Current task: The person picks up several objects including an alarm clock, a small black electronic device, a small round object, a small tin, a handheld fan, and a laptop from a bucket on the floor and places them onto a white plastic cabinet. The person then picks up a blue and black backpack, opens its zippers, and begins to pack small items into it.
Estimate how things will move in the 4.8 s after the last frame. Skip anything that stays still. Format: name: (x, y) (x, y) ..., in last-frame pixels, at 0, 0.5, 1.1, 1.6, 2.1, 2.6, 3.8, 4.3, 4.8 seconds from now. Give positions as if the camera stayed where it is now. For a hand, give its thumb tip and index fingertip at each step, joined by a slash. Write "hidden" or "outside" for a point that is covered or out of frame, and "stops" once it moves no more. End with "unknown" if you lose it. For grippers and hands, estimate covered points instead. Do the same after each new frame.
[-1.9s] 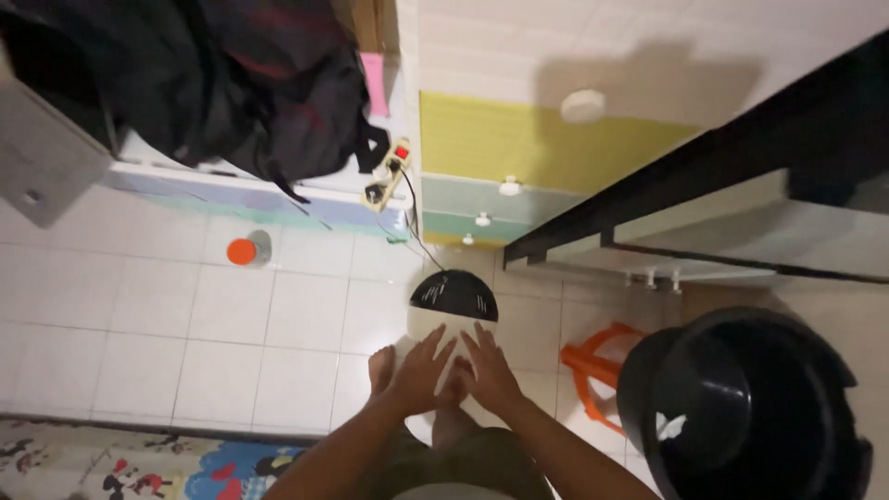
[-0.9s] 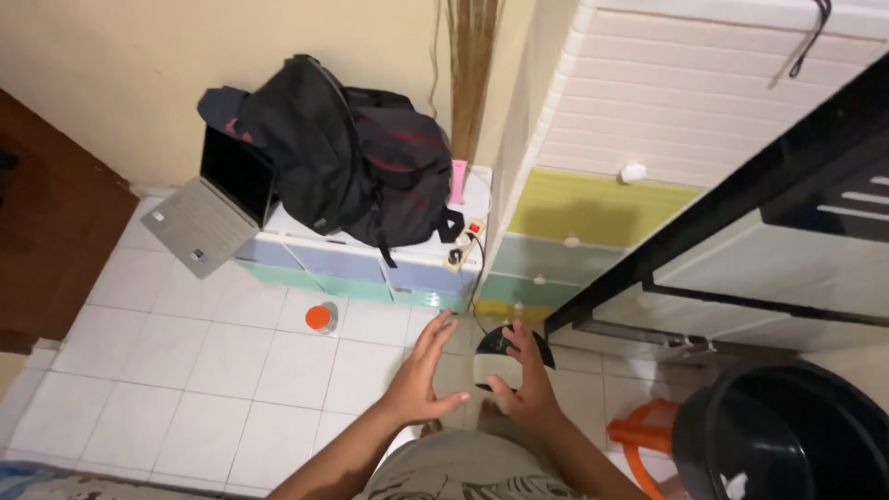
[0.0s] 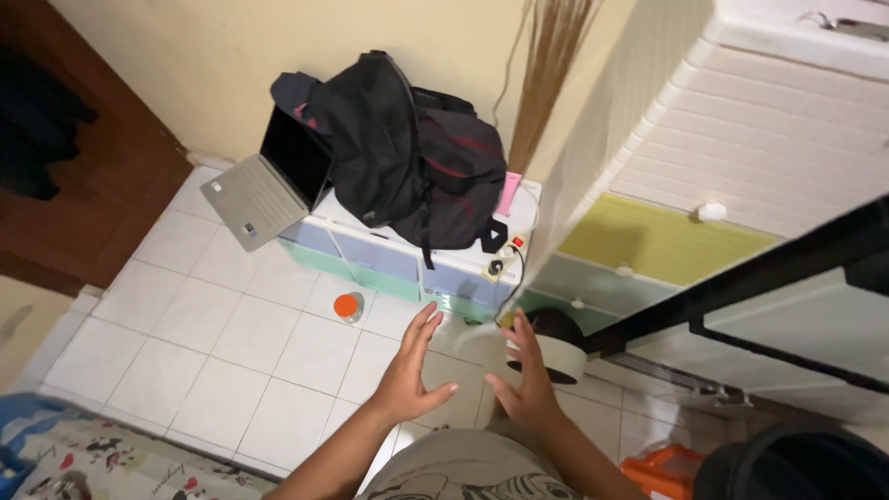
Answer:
silver HP laptop: (269, 187) (269, 187) (269, 187) (269, 187) (269, 187) (269, 187) (264, 172) (247, 183) (241, 174)
left hand: (458, 383)/(443, 314) (439, 346)/(402, 289) (365, 362)/(297, 341) (180, 356)/(107, 329) (114, 307)/(48, 277) (204, 167)/(166, 143) (247, 197)/(230, 223) (226, 187)/(227, 216) (183, 158)/(210, 186)
right hand: (489, 374)/(516, 322) (474, 329)/(488, 269) (412, 301)/(397, 246) (258, 300)/(241, 242) (199, 252)/(187, 195) (257, 146)/(257, 115) (286, 125)/(293, 111) (268, 164)/(262, 150) (223, 191)/(215, 176)

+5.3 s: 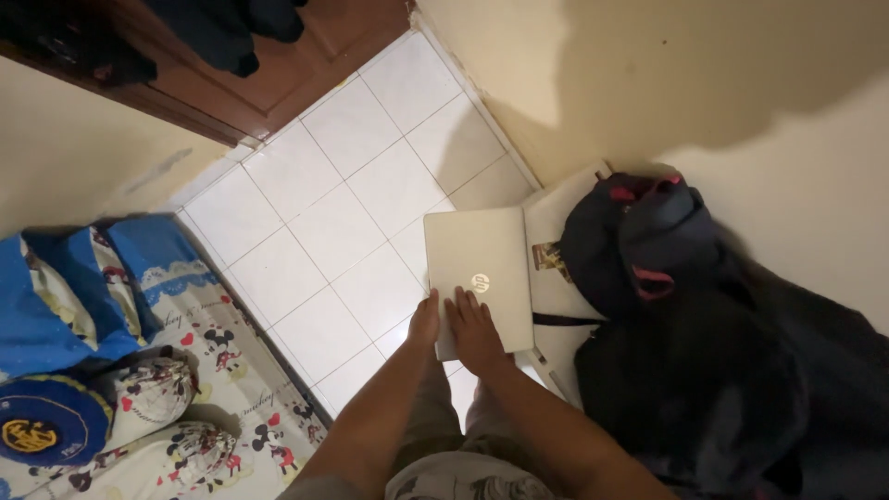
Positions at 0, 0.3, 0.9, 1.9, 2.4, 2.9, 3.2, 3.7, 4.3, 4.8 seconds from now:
silver HP laptop: (478, 282) (473, 279) (471, 282) hidden hidden outside outside outside outside outside
left hand: (437, 285)/(432, 298) (438, 289)/(429, 298) (435, 278)/(428, 277) unknown
right hand: (452, 327)/(444, 300) (456, 320)/(446, 299) (504, 282)/(521, 270) unknown

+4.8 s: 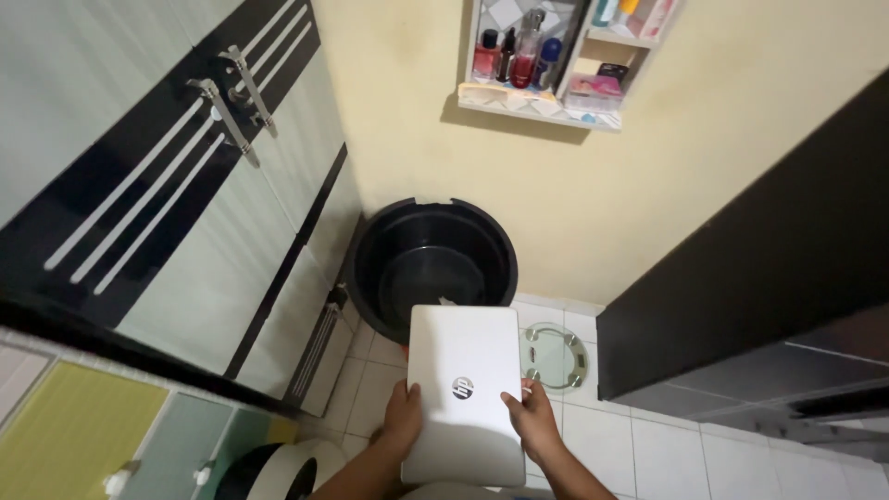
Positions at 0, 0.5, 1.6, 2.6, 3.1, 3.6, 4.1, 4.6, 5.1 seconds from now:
silver HP laptop: (464, 392) (436, 292) (432, 278) (427, 298) (430, 297) (431, 304) (428, 280) stops
crumpled white tissue: (446, 301) hidden hidden (464, 284) (454, 307) (447, 318) (444, 298) (414, 263) (409, 311)
left hand: (412, 384)/(412, 380) (396, 287)/(393, 289) (399, 283)/(403, 296) (397, 292)/(400, 304) (400, 291)/(403, 305) (404, 304)/(400, 308) (420, 302)/(419, 296) (413, 261)/(414, 260) (404, 323)/(400, 322)
right hand: (506, 394)/(514, 388) (472, 290)/(481, 290) (454, 265)/(459, 271) (464, 281)/(466, 279) (454, 307)/(460, 300) (454, 313)/(455, 314) (443, 300)/(443, 298) (415, 267)/(417, 266) (414, 310)/(409, 308)

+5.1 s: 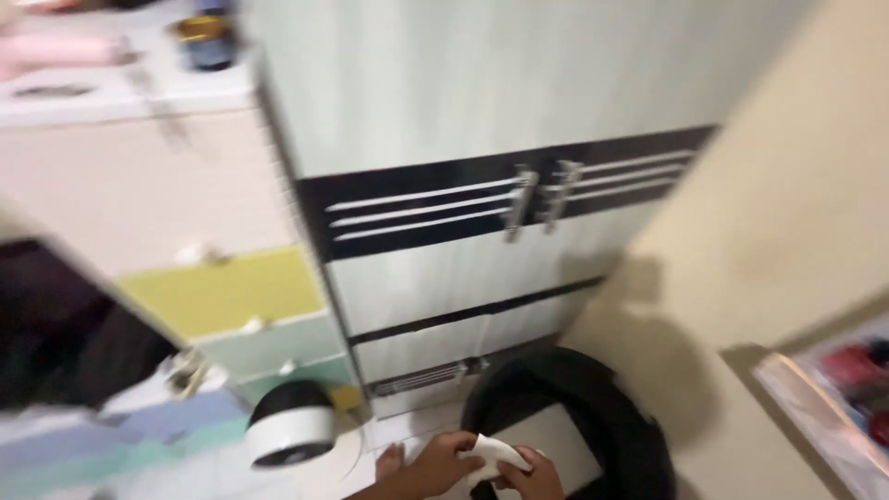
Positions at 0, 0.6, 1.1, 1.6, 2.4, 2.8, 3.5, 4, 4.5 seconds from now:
crumpled white tissue: (496, 456) (344, 469) outside outside outside outside (36, 486) outside outside
left hand: (480, 460)/(479, 453) outside outside outside outside outside outside outside outside
right hand: (499, 462)/(500, 453) outside outside outside outside outside outside outside outside

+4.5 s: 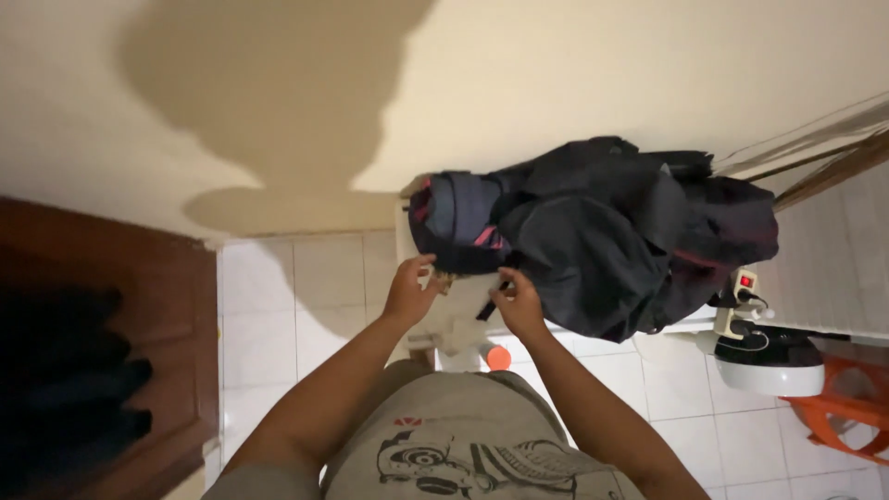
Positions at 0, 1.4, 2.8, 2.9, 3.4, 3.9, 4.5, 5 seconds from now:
small navy backpack with pink handle: (457, 222) (443, 219) outside outside outside outside outside outside
left hand: (437, 280)/(432, 257) (412, 189)/(371, 139) outside outside outside outside outside outside
right hand: (493, 291)/(501, 269) (507, 214)/(498, 192) outside outside outside outside outside outside

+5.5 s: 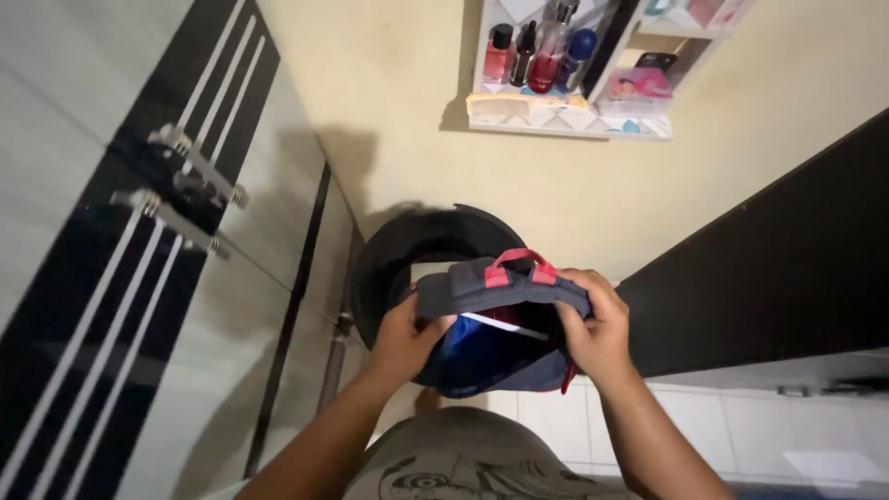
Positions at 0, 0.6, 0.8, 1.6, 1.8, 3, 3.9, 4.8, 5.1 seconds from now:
small navy backpack with pink handle: (500, 322) (485, 262) (481, 256) (452, 227) (461, 225) (470, 223) (457, 240) (446, 239) (449, 220)
left hand: (452, 314)/(446, 302) (434, 266)/(420, 269) (441, 257)/(431, 261) (446, 262)/(436, 268) (448, 257)/(435, 263) (469, 256)/(466, 246) (416, 248)/(417, 242) (418, 262)/(415, 247) (427, 268)/(421, 248)
right hand: (554, 296)/(558, 276) (540, 252)/(533, 230) (533, 257)/(528, 233) (444, 266)/(442, 251) (448, 256)/(445, 255) (478, 236)/(479, 243) (514, 250)/(513, 244) (492, 269)/(495, 252) (483, 270)/(489, 247)

